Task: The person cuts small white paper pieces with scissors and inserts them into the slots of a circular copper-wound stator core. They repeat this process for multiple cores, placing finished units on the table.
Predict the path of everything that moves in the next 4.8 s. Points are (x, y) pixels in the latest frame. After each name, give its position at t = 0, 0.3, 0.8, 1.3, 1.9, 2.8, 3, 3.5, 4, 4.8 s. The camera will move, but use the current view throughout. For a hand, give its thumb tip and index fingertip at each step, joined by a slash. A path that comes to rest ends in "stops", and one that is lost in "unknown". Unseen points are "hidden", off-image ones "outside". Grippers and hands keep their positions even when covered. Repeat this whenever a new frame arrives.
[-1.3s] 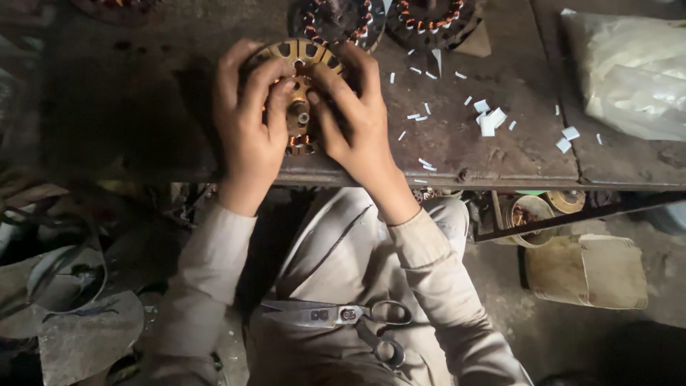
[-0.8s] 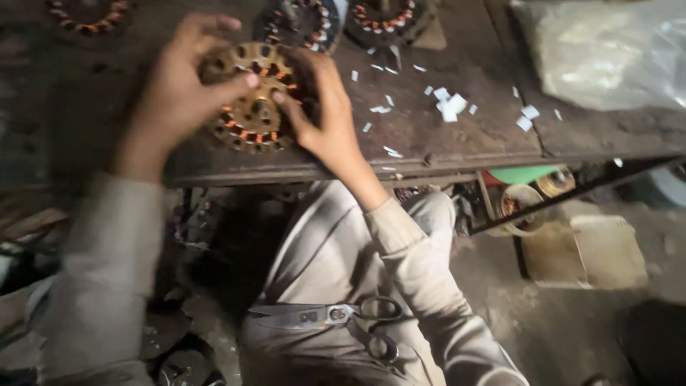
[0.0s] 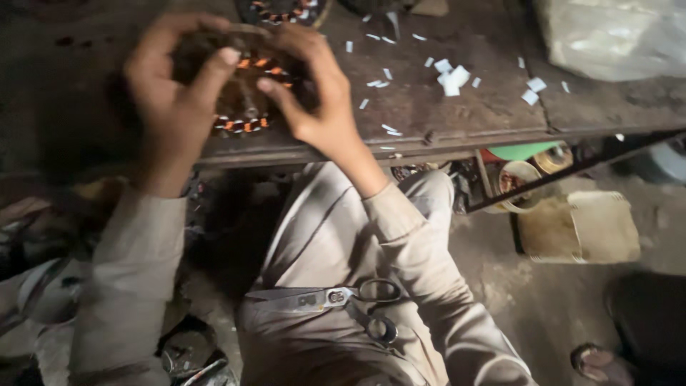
copper-wound stator core: (242, 84) (234, 96) (235, 96) (231, 87) (246, 81) (269, 73) (270, 72) (280, 76) stops
left hand: (232, 52)/(217, 26) (218, 93)/(202, 28) (228, 99)/(205, 55) (227, 87)/(204, 72) (237, 75)/(218, 61) (275, 60)/(256, 44) (277, 53)/(255, 45) (272, 41)/(268, 31) (282, 51)/(274, 52) (266, 60)/(270, 39)
right hand: (266, 83)/(279, 40) (267, 95)/(278, 57) (268, 89)/(274, 42) (256, 98)/(257, 72) (264, 105)/(292, 52) (291, 76)/(301, 41) (299, 71)/(299, 41) (311, 71)/(312, 42) stops

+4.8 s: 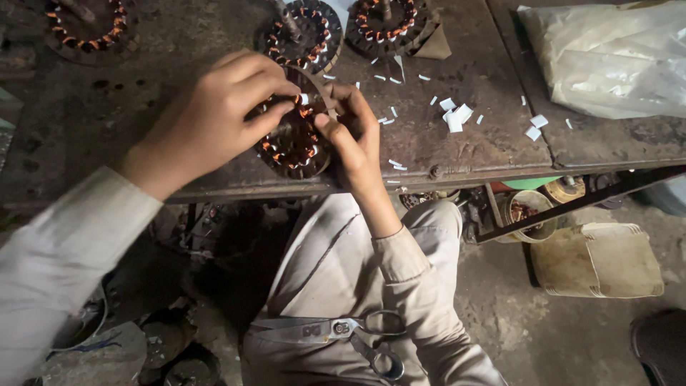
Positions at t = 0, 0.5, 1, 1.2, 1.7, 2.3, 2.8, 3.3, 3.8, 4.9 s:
left hand: (282, 109)/(286, 92) (290, 100)/(295, 90) (290, 95)/(297, 86) (290, 105)/(298, 87) (289, 126)/(307, 110) (281, 134)/(297, 107) (289, 148)/(295, 103) (287, 151)/(299, 116) (287, 99)/(295, 84) (324, 89)/(324, 78)
right hand: (323, 119)/(323, 93) (329, 119)/(329, 92) (327, 119)/(328, 91) (327, 119)/(327, 93) (327, 120)/(327, 94) (324, 119)/(327, 92) (324, 122)/(326, 95) (325, 122)/(329, 94) (325, 120)/(328, 94) (334, 117)/(348, 96)

